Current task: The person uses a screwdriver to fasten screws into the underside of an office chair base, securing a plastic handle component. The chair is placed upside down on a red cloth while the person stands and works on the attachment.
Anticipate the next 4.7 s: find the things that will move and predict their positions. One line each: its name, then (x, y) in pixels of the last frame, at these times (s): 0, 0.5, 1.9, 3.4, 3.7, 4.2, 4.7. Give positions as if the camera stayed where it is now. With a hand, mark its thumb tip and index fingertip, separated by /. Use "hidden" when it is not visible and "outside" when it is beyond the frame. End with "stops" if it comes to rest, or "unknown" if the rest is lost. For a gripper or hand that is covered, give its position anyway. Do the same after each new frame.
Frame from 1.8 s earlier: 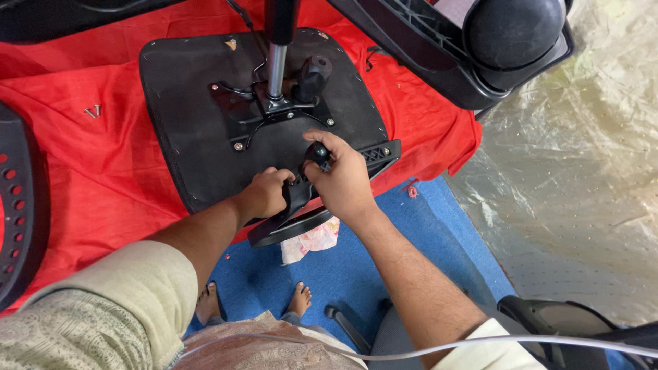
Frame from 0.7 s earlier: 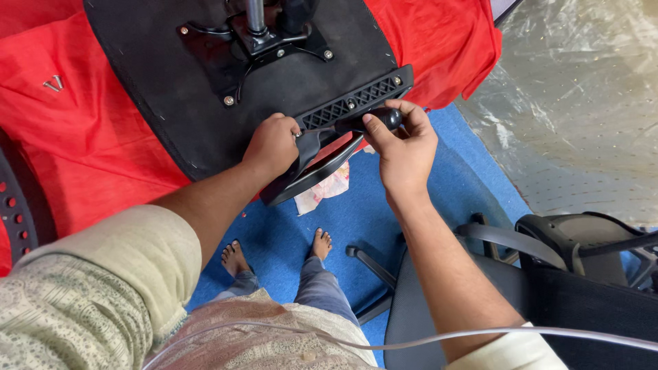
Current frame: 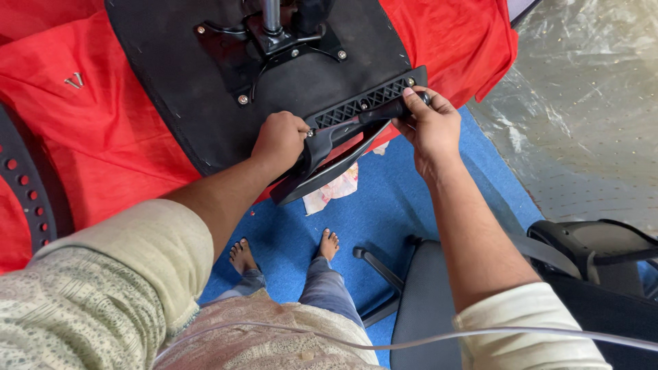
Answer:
black-handled screwdriver: (382, 111) (381, 115) (367, 144) (333, 117) (384, 94) (419, 54) (403, 53)
black office chair seat with armrest: (262, 64) (262, 64) (262, 64) (262, 64) (255, 48) (264, 36) (266, 40)
silver screw: (309, 133) (311, 130) (255, 124) hidden (131, 171) stops
left hand: (306, 131)/(309, 127) (306, 131)/(308, 126) (247, 118)/(243, 119) (157, 148)/(148, 129) (272, 134)/(273, 114) (351, 132)/(343, 89) (340, 130)/(344, 88)
right hand: (408, 89)/(407, 90) (404, 93)/(407, 99) (411, 139)/(397, 147) (359, 91)/(358, 101) (421, 67)/(423, 82) (436, 31)/(447, 36) (409, 42)/(421, 19)

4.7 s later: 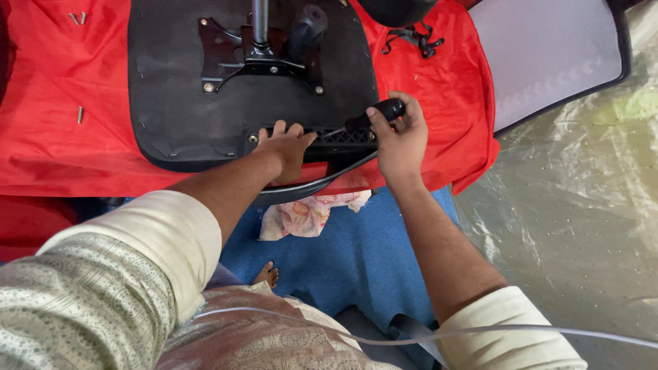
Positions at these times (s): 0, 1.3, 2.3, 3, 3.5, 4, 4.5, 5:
black-handled screwdriver: (364, 120) (346, 111) (325, 119) (325, 125) (330, 132) (362, 126) (365, 127) (363, 121)
black office chair seat with armrest: (253, 68) (253, 94) stops
black chair base with casters: (396, 10) outside stops
left hand: (292, 169)/(314, 134) (291, 165)/(312, 148) (308, 157)/(311, 150) (313, 159)/(312, 159) (320, 157)/(320, 157) (335, 156)/(339, 137) (343, 154)/(339, 135) (319, 153)/(318, 130)
right hand: (371, 112)/(388, 97) (341, 116)/(354, 77) (307, 130)/(323, 110) (315, 131)/(332, 112) (308, 129)/(319, 111) (351, 133)/(352, 118) (364, 130)/(362, 102) (361, 124)/(359, 89)

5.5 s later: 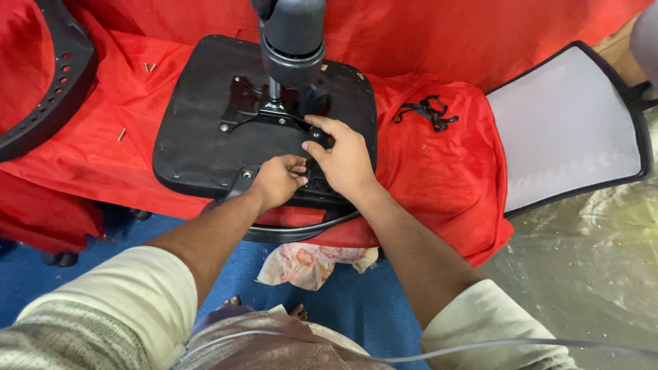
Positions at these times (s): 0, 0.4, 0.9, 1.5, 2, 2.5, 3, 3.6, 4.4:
black-handled screwdriver: (316, 146) (315, 149) (319, 156) (316, 156) (315, 154) (308, 147) (306, 144) (301, 146) (302, 150)
black chair base with casters: (291, 29) (291, 29) (289, 23) outside (218, 19) stops
left hand: (301, 182)/(303, 164) (297, 156)/(294, 142) (300, 41)/(261, 10) (280, 43)/(256, 7) (265, 83)/(251, 63) (274, 192)/(290, 182) (276, 195)/(295, 177) (275, 197)/(297, 181) (301, 170)/(291, 170)
right hand: (307, 146)/(308, 119) (301, 152)/(308, 135) (303, 149)/(307, 130) (304, 146)/(308, 128) (305, 150)/(317, 132) (305, 143)/(307, 118) (307, 141)/(303, 116) (305, 149)/(291, 124) (298, 143)/(291, 119)

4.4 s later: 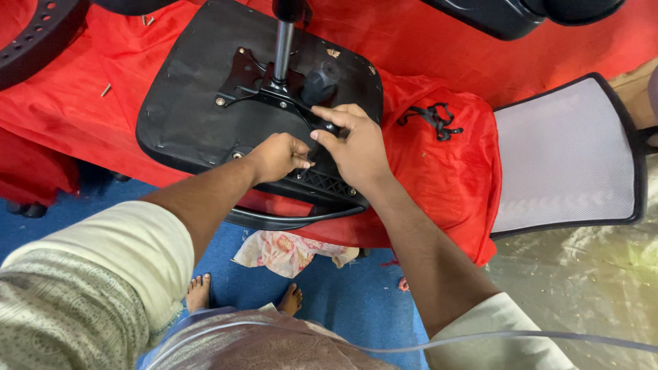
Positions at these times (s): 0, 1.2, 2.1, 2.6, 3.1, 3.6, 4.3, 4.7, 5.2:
black-handled screwdriver: (319, 146) (329, 134) (322, 141) (329, 135) (326, 136) (325, 136) (331, 140) (330, 143) (323, 143)
left hand: (307, 165)/(297, 163) (311, 171)/(304, 164) (308, 174)/(310, 162) (321, 163)/(320, 149) (315, 159)/(319, 147) (318, 159)/(323, 146) (320, 177)/(320, 154) (319, 175)/(322, 161) (316, 171)/(320, 156)
right hand: (316, 137)/(313, 110) (325, 140)/(323, 112) (318, 142)/(326, 110) (323, 138)/(326, 111) (321, 138)/(323, 118) (320, 135)/(327, 114) (322, 142)/(332, 111) (319, 139)/(324, 117) (312, 134)/(326, 111)

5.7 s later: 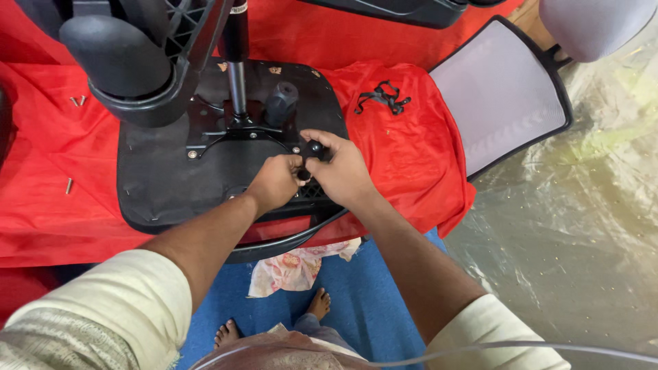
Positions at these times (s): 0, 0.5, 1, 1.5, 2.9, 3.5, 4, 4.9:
black-handled screwdriver: (309, 160) (310, 155) (313, 150) (319, 155) (314, 148) (318, 150) (317, 151) (311, 150)
left hand: (305, 179)/(311, 172) (313, 184)/(317, 169) (311, 183)/(313, 171) (312, 186)/(304, 177) (314, 178)/(315, 167) (313, 180)/(319, 165) (316, 189)/(305, 174) (314, 177)/(310, 169)
right hand: (308, 161)/(301, 134) (308, 159)/(298, 131) (309, 156)/(304, 123) (305, 159)/(301, 142) (310, 152)/(305, 123) (313, 151)/(309, 119) (309, 154)/(303, 131) (307, 158)/(300, 133)

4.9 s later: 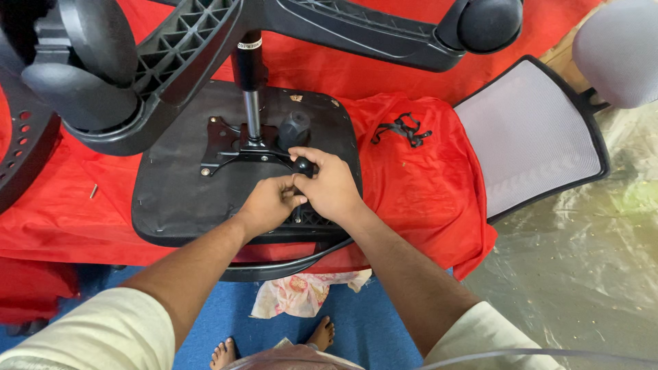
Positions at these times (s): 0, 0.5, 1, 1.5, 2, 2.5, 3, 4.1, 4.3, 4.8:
black-handled screwdriver: (302, 174) (305, 175) (309, 176) (326, 167) (322, 170) (323, 170) (311, 176) (329, 173) stops
left hand: (306, 200)/(304, 191) (307, 206)/(307, 192) (293, 217)/(297, 199) (274, 219)/(293, 205) (276, 220)/(294, 203) (278, 217)/(296, 206) (275, 215)/(296, 206) (293, 208)/(295, 206) (293, 208)/(295, 205) (291, 215)/(294, 202)
right hand: (297, 181)/(294, 156) (293, 182)/(294, 152) (301, 182)/(309, 153) (321, 164)/(329, 142) (317, 168)/(324, 151) (316, 165)/(328, 151) (304, 185)/(301, 161) (326, 160)/(343, 161) (322, 160)/(342, 161) (321, 161)/(344, 164)

